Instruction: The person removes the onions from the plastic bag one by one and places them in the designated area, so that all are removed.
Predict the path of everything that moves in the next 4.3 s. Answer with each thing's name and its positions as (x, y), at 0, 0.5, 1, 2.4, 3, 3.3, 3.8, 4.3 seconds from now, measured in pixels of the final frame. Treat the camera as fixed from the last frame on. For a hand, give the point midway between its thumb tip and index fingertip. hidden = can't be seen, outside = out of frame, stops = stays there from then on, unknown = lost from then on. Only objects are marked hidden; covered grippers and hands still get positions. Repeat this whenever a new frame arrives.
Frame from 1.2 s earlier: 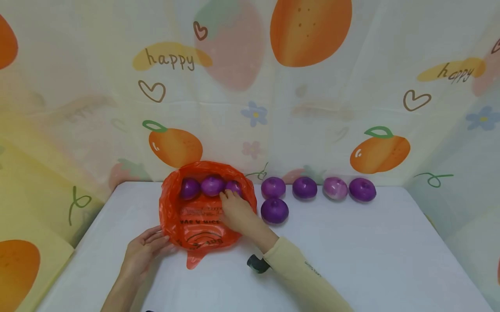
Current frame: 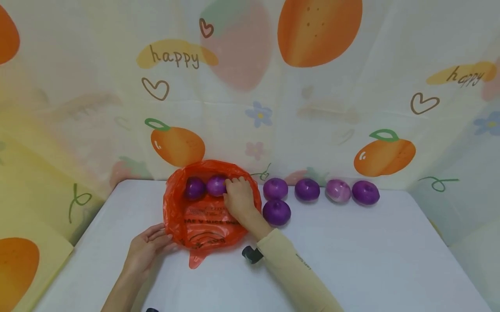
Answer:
purple onion: (238, 190) (231, 206) (226, 218) (263, 204) (308, 200) (310, 209) stops
right hand: (223, 190) (218, 205) (220, 216) (255, 204) (300, 199) (303, 207) (303, 211) (285, 199)

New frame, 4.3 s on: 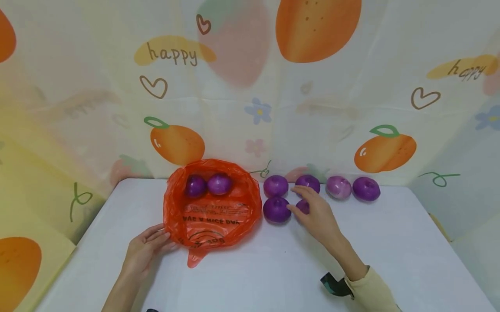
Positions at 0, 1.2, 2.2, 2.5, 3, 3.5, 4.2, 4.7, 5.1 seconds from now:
purple onion: (220, 184) (218, 183) (215, 190) (212, 195) (221, 195) (256, 190) (313, 190) (342, 202) (342, 212)
right hand: (284, 198) (215, 182) (210, 188) (207, 193) (215, 193) (247, 189) (306, 189) (335, 200) (336, 210)

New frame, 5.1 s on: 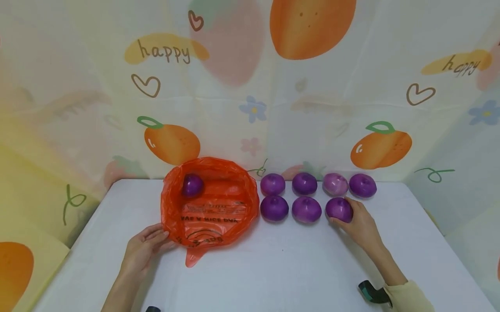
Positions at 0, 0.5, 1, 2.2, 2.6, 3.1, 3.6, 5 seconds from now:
right hand: (333, 208) (319, 195) (269, 188) (196, 186) (186, 184) (187, 183) (186, 186) (188, 189)

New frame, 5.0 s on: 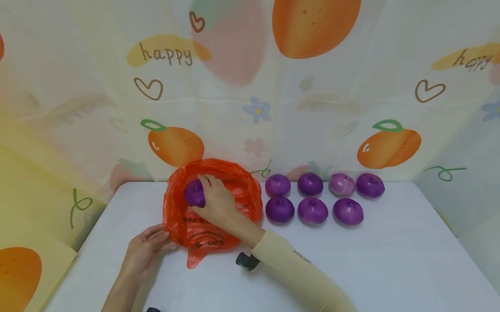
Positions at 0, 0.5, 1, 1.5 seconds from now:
dark purple onion: (196, 193) (231, 187) (305, 180) (359, 190)
right hand: (192, 191) (223, 186) (296, 177) (351, 188)

